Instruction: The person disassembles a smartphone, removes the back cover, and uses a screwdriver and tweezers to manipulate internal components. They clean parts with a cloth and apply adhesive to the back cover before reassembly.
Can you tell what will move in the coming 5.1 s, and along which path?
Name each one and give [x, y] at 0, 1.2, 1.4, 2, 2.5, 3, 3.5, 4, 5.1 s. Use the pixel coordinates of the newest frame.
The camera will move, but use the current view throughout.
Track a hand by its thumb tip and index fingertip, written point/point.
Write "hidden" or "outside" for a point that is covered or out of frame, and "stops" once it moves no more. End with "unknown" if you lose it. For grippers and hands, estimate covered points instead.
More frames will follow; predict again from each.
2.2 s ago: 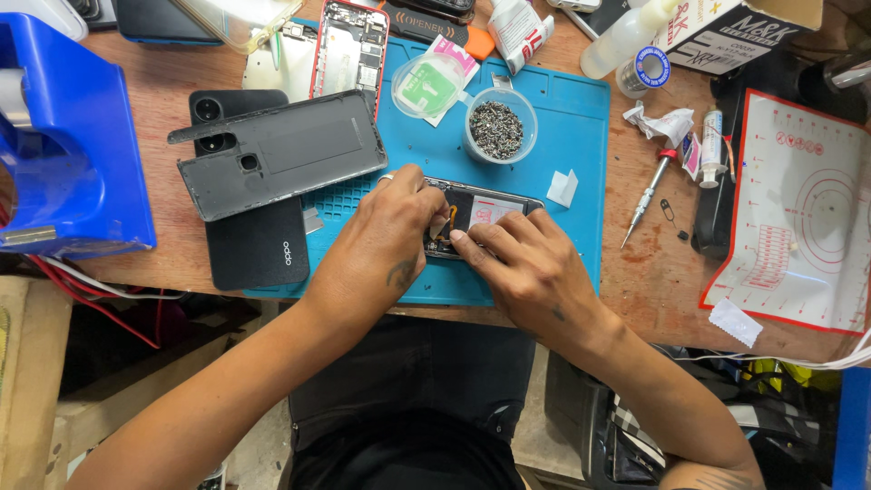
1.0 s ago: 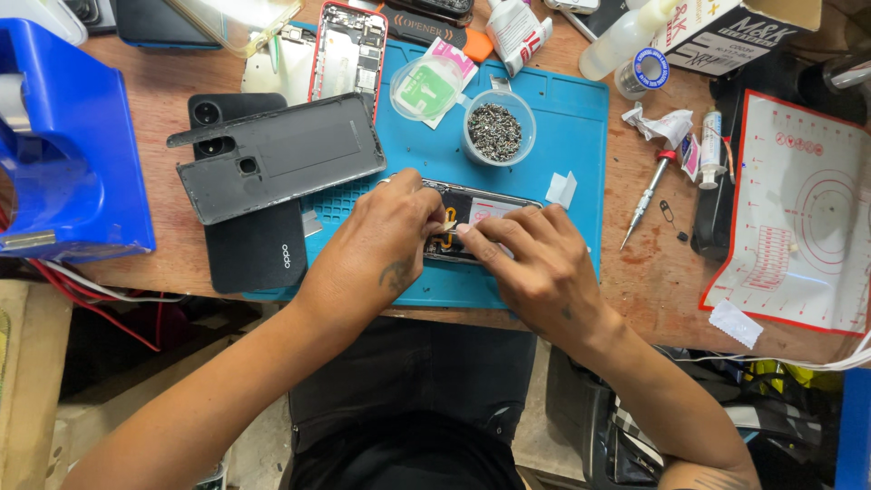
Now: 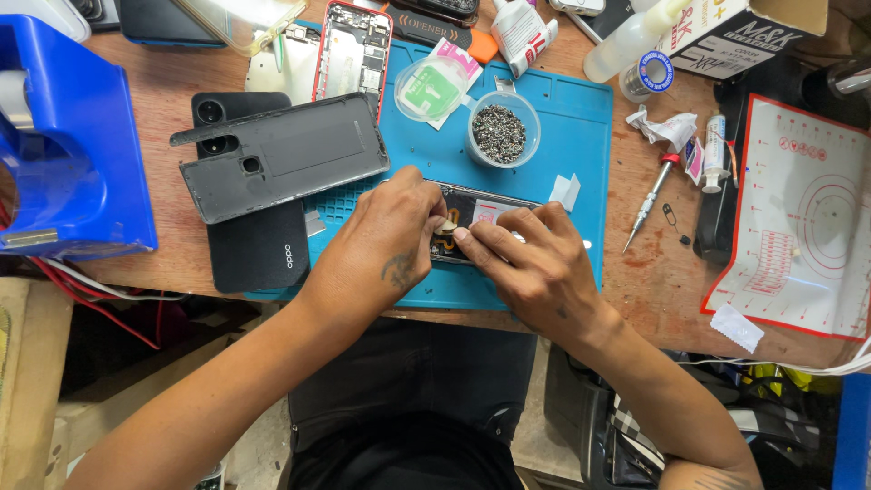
dark metal tweezers: [517, 237] [515, 228] [516, 228] hidden hidden [595, 215] [613, 227] stops
small scrap of translucent tape: [445, 226] [445, 217] [445, 216] [438, 193] [453, 306] [466, 400] [542, 365] [597, 298] hidden
left hand: [436, 214]/[435, 211] [432, 210]/[431, 210] [433, 207]/[430, 210] [424, 192]/[437, 182] [343, 257]/[355, 253] [454, 401]/[460, 397] [534, 376]/[533, 369] [534, 338]/[524, 342] [298, 74]/[287, 51]
right hand: [480, 256]/[458, 229] [475, 244]/[457, 223] [475, 244]/[458, 223] [483, 242]/[456, 222] [501, 246]/[475, 229] [583, 213]/[592, 184] [536, 339]/[533, 295] [602, 295]/[609, 288] [594, 99]/[606, 113]

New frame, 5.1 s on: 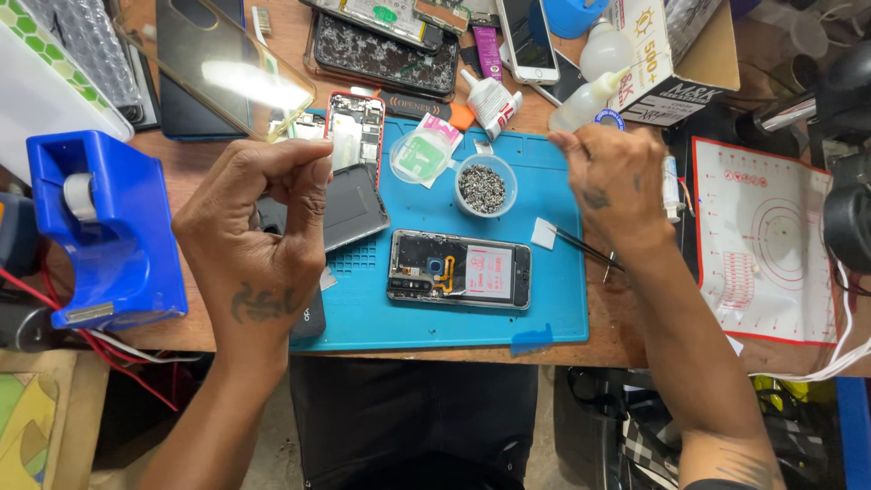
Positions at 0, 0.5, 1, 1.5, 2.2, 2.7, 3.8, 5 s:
white glue tube with red lettering: [493, 105] [492, 92] [501, 85] [353, 174] [280, 191] [290, 200] [483, 359] [498, 266]
small white glue cap: [468, 76] [474, 65] [476, 61] [305, 166] [233, 204] [243, 218] [430, 371] [440, 313]
left hand: [328, 155]/[320, 140] [302, 137]/[294, 135] [321, 155]/[310, 140] [359, 179]/[336, 136] [292, 227]/[279, 178] [306, 238]/[291, 187] [460, 376]/[420, 368] [449, 323]/[438, 315]
right hand: [560, 146]/[572, 156] [484, 127]/[500, 68] [479, 113]/[508, 55] [401, 115]/[388, 75] unknown

